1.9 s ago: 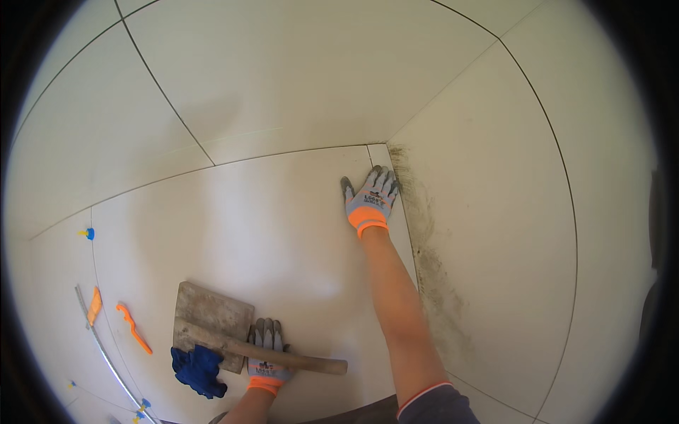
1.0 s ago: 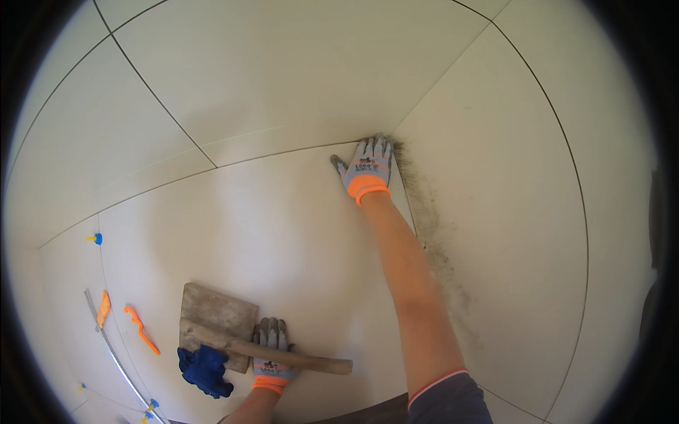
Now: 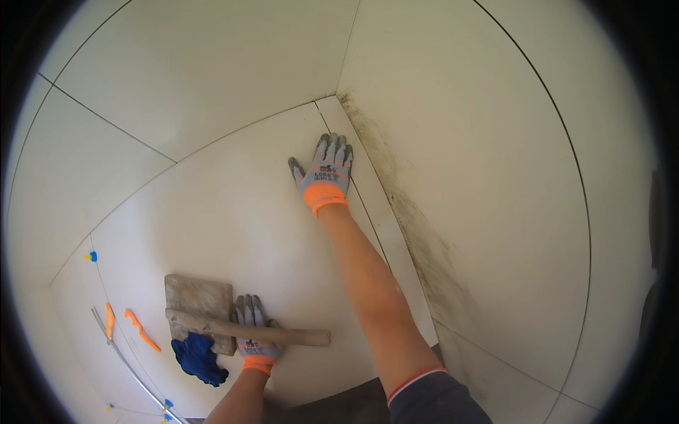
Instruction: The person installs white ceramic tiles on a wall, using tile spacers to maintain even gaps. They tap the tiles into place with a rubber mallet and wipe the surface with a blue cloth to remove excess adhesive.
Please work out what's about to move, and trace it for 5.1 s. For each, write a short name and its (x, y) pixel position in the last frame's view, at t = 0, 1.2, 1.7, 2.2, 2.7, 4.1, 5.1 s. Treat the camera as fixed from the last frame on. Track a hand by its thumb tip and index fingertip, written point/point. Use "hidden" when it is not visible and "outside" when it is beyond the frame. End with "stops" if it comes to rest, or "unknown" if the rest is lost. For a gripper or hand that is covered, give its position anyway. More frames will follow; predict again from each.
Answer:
orange plastic wrench: (141, 331) (141, 331) (141, 331) (141, 331) (162, 370) (367, 387) (359, 391)
left hand: (272, 323)/(253, 297) (292, 366)/(284, 347) (269, 368)/(266, 348) (172, 344)/(152, 341) (194, 382)/(198, 378) outside outside
right hand: (295, 161)/(328, 136) outside/(411, 411) (446, 385)/(459, 375) (411, 400)/(414, 384) outside/(370, 407) (376, 389)/(382, 375) (363, 390)/(362, 381)

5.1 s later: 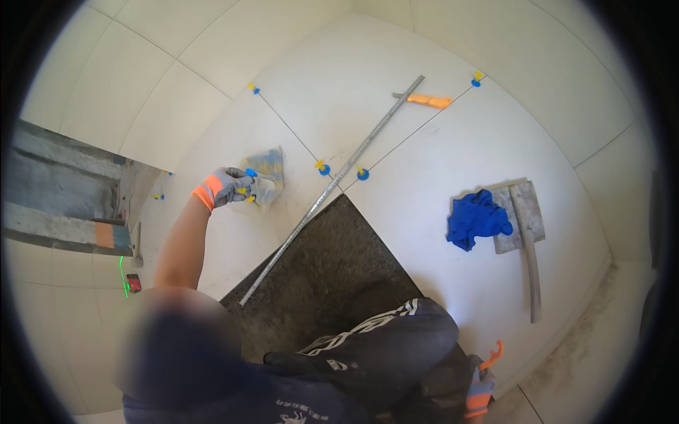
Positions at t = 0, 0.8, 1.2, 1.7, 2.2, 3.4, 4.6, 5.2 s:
orange plastic wrench: (491, 357) (518, 323) (512, 353) stops
blue and yellow tile leveling spacer: (248, 180) (538, 322) (519, 338) (479, 384) (488, 383) (494, 365) (525, 325) (525, 325)
left hand: (251, 180)/(251, 178) (516, 322)/(514, 313) (498, 332)/(497, 326) (472, 372)/(464, 373) (473, 364)/(460, 371) (480, 350)/(466, 354) (506, 321)/(504, 301) (490, 376)/(523, 362)
right hand: (475, 362)/(474, 358) (497, 325)/(512, 317) (502, 343)/(505, 334) (446, 393)/(445, 388) (441, 396)/(464, 389) (491, 369)/(484, 382) (391, 393)/(394, 398) outside

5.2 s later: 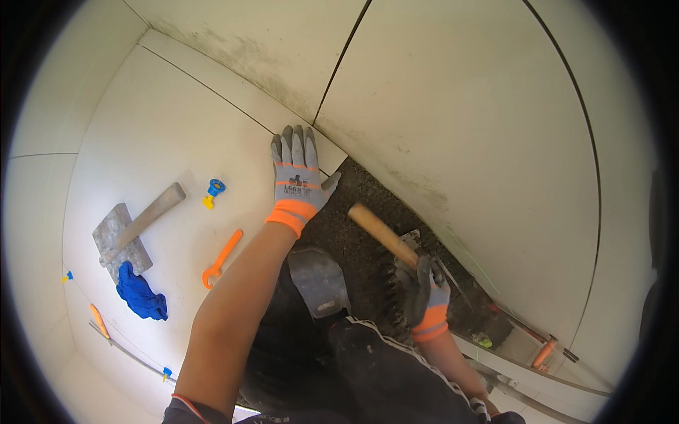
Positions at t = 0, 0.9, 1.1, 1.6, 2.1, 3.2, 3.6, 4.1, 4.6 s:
blue and yellow tile leveling spacer: (214, 191) (214, 191) (214, 191) (214, 191) (214, 191) (292, 175) (301, 168) (291, 148) (300, 153)
notched trowel with wooden handle: (399, 250) (387, 220) (388, 219) (402, 265) (405, 260) stops
left hand: (335, 174)/(305, 130) (334, 177)/(309, 135) (334, 177)/(308, 135) (327, 189)/(296, 147) (233, 258)/(207, 241) (278, 185)/(286, 189) (285, 176)/(290, 180) (271, 153)/(273, 143) (275, 158)/(283, 152)
right hand: (415, 265)/(415, 252) (404, 228)/(401, 228) (402, 226)/(400, 226) (428, 269)/(423, 265) (395, 310)/(399, 305) (309, 204)/(304, 187) (300, 189)/(302, 172) (312, 198)/(308, 194) (316, 203)/(311, 200)

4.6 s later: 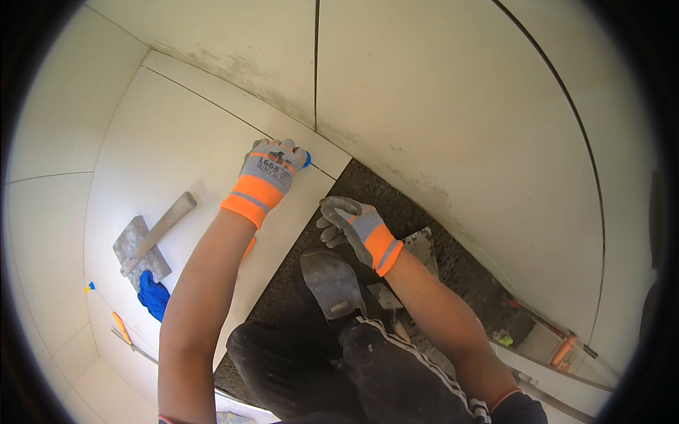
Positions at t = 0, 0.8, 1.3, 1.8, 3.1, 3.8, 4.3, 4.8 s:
orange plastic wrench: (249, 248) hidden hidden hidden hidden hidden (287, 244) (327, 157)
left hand: (284, 166)/(291, 159) (301, 168)/(294, 165) (308, 168)/(296, 169) (300, 171)/(299, 171) (303, 168)/(306, 169) (268, 230)/(245, 205) (276, 248)/(273, 236) (287, 219)/(276, 203)
right hand: (325, 208)/(322, 205) (311, 186)/(323, 159) (316, 173)/(318, 154) (318, 171)/(315, 148) (324, 167)/(327, 154) (332, 191)/(347, 168) (301, 256)/(295, 232) (361, 168)/(359, 176)

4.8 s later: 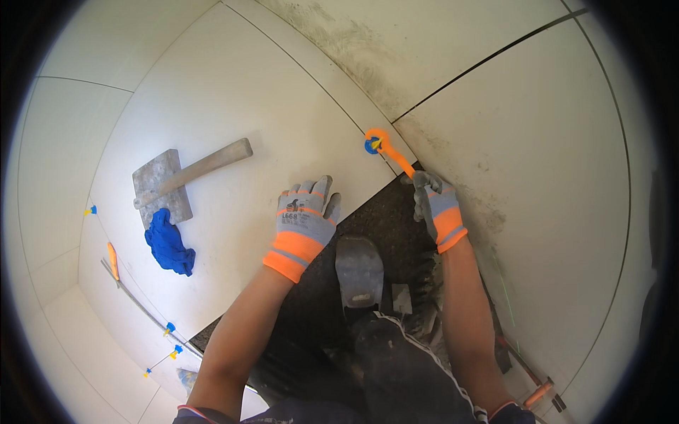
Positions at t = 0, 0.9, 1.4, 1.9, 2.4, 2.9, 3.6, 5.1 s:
orange plastic wrench: (392, 153) (394, 153) (385, 164) (360, 153) (380, 151) (338, 132) (347, 121) (350, 131)
left hand: (331, 198)/(325, 180) (354, 138)/(352, 135) (362, 138)/(362, 136) (357, 125)/(342, 127) (376, 131)/(356, 131) (380, 165)/(379, 154) (387, 159)/(385, 151) (301, 208)/(295, 203)
right hand: (417, 173)/(409, 180) (420, 162)/(416, 168) (398, 188)/(392, 187) (325, 166)/(320, 166) (343, 143)/(321, 134) (335, 124)/(317, 128) (338, 123)/(322, 131) (319, 116)/(308, 113)

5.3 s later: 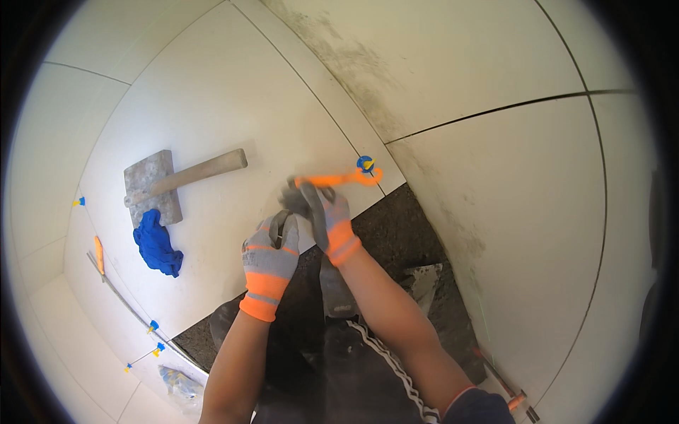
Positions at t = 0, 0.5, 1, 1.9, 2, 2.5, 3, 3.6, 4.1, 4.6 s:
orange plastic wrench: (337, 179) (371, 224) (381, 182) (383, 184) (381, 182) hidden hidden (430, 157) (420, 138) (375, 172)
left hand: (290, 221)/(284, 213) (357, 190)/(362, 190) (343, 191)/(341, 183) (370, 167)/(356, 172) (372, 165)/(356, 175) (369, 174)/(356, 183) (378, 173)/(363, 170) (249, 268)/(250, 273) (204, 369)/(202, 368) (213, 386)/(211, 387)
right hand: (307, 188)/(301, 183) (388, 260)/(381, 260) (410, 208)/(403, 211) (400, 199)/(399, 211) (394, 197)/(401, 211) (382, 183)/(389, 196) (385, 181)/(384, 198) (431, 179)/(429, 169) (373, 176)/(368, 161) (351, 189)/(345, 170)

